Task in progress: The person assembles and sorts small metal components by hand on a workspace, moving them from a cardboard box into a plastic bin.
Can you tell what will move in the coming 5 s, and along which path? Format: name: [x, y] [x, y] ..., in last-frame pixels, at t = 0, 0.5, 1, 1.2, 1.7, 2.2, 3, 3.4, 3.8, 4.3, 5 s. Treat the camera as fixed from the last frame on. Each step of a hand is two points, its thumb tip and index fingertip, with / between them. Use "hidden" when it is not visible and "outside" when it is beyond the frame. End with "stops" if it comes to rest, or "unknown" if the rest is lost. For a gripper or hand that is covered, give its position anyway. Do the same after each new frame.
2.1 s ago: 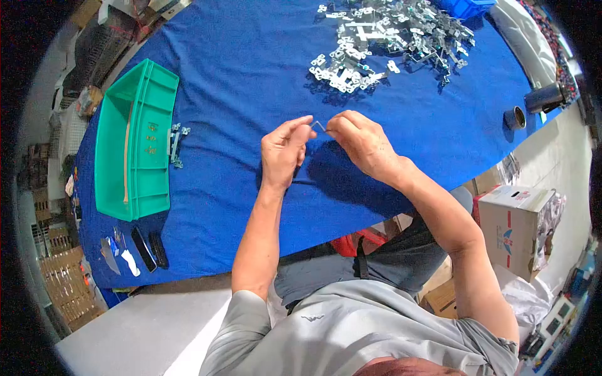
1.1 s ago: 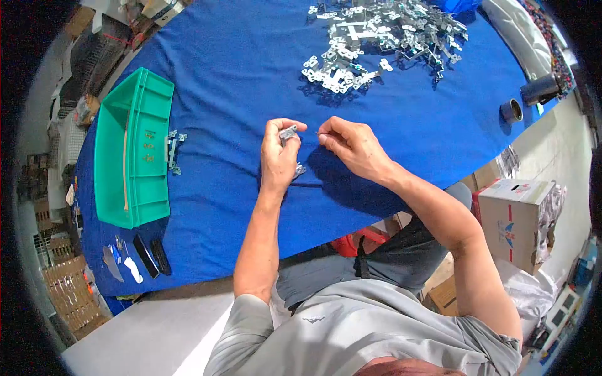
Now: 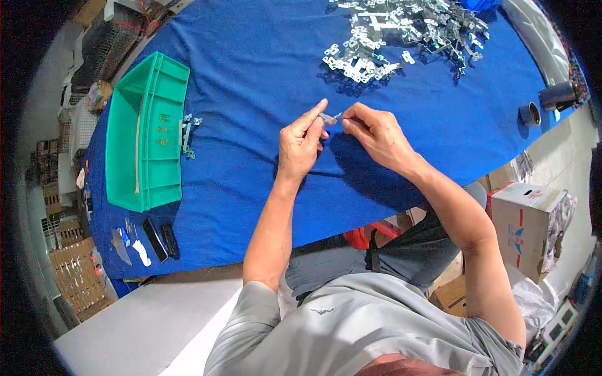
bent silver metal bracket: [328, 118] [339, 123] [347, 131] [338, 124] [329, 116] [337, 121] [328, 115] [332, 119] [340, 124] [338, 122] [330, 118]
small thin metal pin: hidden hidden hidden [352, 100] hidden hidden hidden hidden [344, 114] [354, 99] hidden
left hand: [321, 119]/[325, 102] [330, 123]/[328, 114] [338, 131]/[336, 121] [328, 123]/[329, 116] [317, 113]/[324, 111] [327, 121]/[327, 112] [318, 115]/[323, 110] [320, 116]/[324, 109] [331, 122]/[329, 113] [330, 122]/[329, 112] [320, 117]/[322, 109]
right hand: [346, 123]/[349, 122] [349, 117]/[339, 116] [346, 118]/[348, 123] [354, 104]/[353, 107] [344, 121]/[345, 125] [348, 120]/[346, 121] [346, 119]/[345, 125] [347, 122]/[348, 123] [351, 115]/[342, 118] [353, 103]/[351, 109] [346, 122]/[346, 125]

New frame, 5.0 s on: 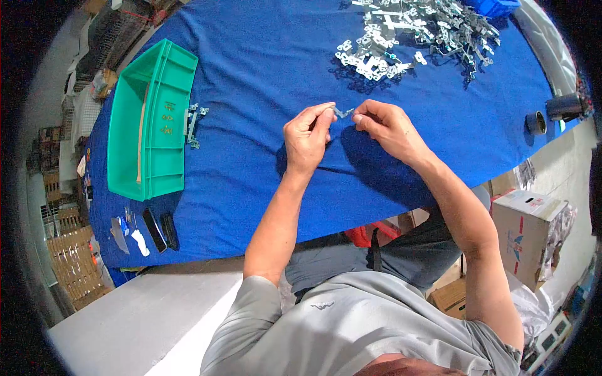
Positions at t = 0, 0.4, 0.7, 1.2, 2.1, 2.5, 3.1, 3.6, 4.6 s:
bent silver metal bracket: [340, 114] [350, 119] [356, 124] [339, 111] [354, 123] [348, 117] [340, 113] [351, 120] [342, 111]
small thin metal pin: hidden hidden hidden hidden hidden [364, 99] [358, 106] [353, 111] hidden
left hand: [330, 112]/[333, 105] [340, 117]/[339, 109] [346, 122]/[346, 113] [327, 109]/[331, 105] [344, 122]/[345, 113] [337, 116]/[337, 108] [328, 110]/[332, 104] [339, 116]/[339, 107] [332, 112]/[328, 104]
right hand: [356, 119]/[356, 122] [360, 111]/[354, 115] [358, 113]/[355, 117] [355, 116]/[355, 123] [358, 116]/[353, 117] [364, 104]/[362, 110] [356, 118]/[356, 123] [360, 114]/[355, 117] [354, 120]/[354, 124]

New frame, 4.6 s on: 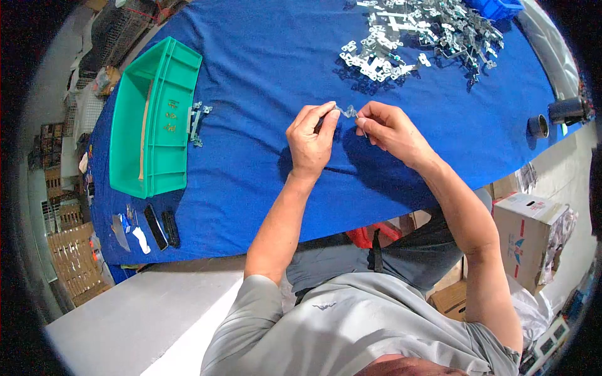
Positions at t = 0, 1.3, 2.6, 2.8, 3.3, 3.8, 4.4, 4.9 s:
small thin metal pin: hidden hidden hidden hidden [366, 132] [368, 117] [370, 99] [356, 118]
right hand: [358, 121]/[358, 125] [357, 122]/[359, 118] [358, 121]/[360, 115] [358, 120]/[360, 115] [358, 118]/[358, 126] [357, 122]/[362, 121] [369, 103]/[368, 102] [358, 123]/[356, 126]

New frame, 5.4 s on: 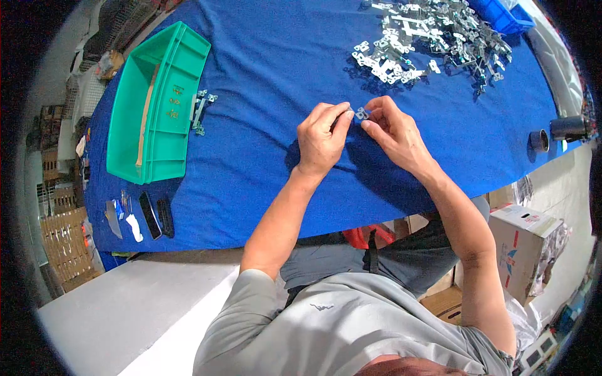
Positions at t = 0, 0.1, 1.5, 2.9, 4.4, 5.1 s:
bent silver metal bracket: [359, 114] [358, 116] [359, 115] [358, 115] [208, 109] [206, 111]
left hand: [349, 113]/[346, 105] [351, 114]/[349, 107] [352, 115]/[350, 109] [351, 114]/[349, 106] [211, 119]/[201, 105] [273, 83]/[273, 55]
right hand: [367, 124]/[370, 118] [366, 123]/[368, 116] [366, 122]/[367, 115] [364, 121]/[366, 117] [365, 134]/[366, 127] [355, 155]/[356, 148]

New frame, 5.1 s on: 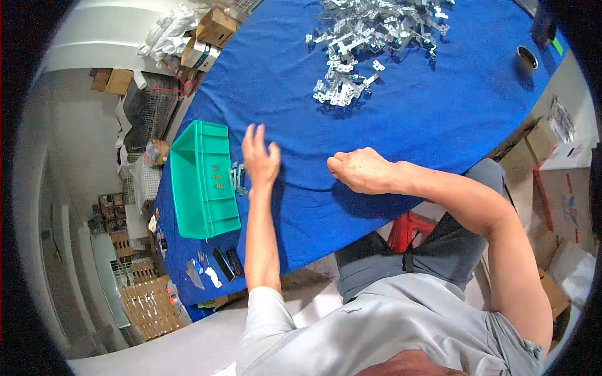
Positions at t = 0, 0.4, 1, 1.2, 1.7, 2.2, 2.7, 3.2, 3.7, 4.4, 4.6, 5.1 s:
bent silver metal bracket: hidden hidden [343, 47] [335, 46] [311, 56] [291, 137] [315, 146] [311, 141] [325, 144] [333, 148] stops
small thin metal pin: hidden hidden hidden hidden hidden hidden hidden hidden hidden hidden [334, 143] [338, 125]
left hand: [271, 144]/[260, 126] [340, 62]/[336, 50] [346, 55]/[340, 45] [341, 56]/[336, 36] [314, 62]/[301, 46] [284, 128]/[286, 118] [306, 147]/[309, 138] [308, 147]/[308, 138] [314, 146]/[319, 140] [324, 149]/[323, 141] stops
right hand: [341, 174]/[340, 168] [346, 175]/[342, 169] [348, 175]/[342, 168] [349, 175]/[343, 168] [348, 174]/[343, 168] [340, 157]/[339, 152] [335, 147]/[337, 147] [336, 148]/[339, 149] [336, 148]/[339, 149] [341, 146]/[343, 144] [337, 142]/[337, 144] [337, 130]/[340, 132]

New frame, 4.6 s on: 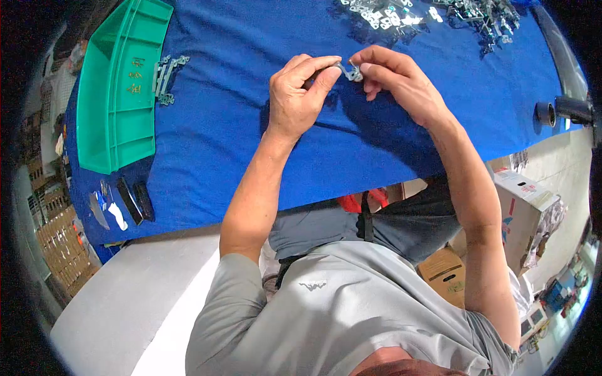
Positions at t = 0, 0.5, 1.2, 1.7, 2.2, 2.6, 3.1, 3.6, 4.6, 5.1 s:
bent silver metal bracket: [349, 73] [349, 73] [336, 63] [347, 72] [355, 80] [336, 63] [334, 62] [339, 67] [337, 64] [336, 63]
small thin metal pin: [353, 65] [372, 46] [361, 57] [354, 64] hidden hidden hidden hidden [362, 56] hidden
left hand: [335, 72]/[336, 61] [335, 67]/[335, 58] [322, 58]/[327, 54] [334, 67]/[335, 56] [344, 75]/[345, 64] [322, 59]/[328, 56] [321, 58]/[323, 52] [325, 61]/[330, 55] [324, 62]/[328, 59] [323, 59]/[326, 57]
right hand: [361, 66]/[353, 68] [371, 51]/[367, 55] [356, 72]/[355, 71] [359, 70]/[355, 66] [366, 57]/[358, 59] [354, 73]/[351, 76] [358, 70]/[358, 71] [356, 74]/[356, 75] [363, 63]/[359, 68] [355, 76]/[350, 73]

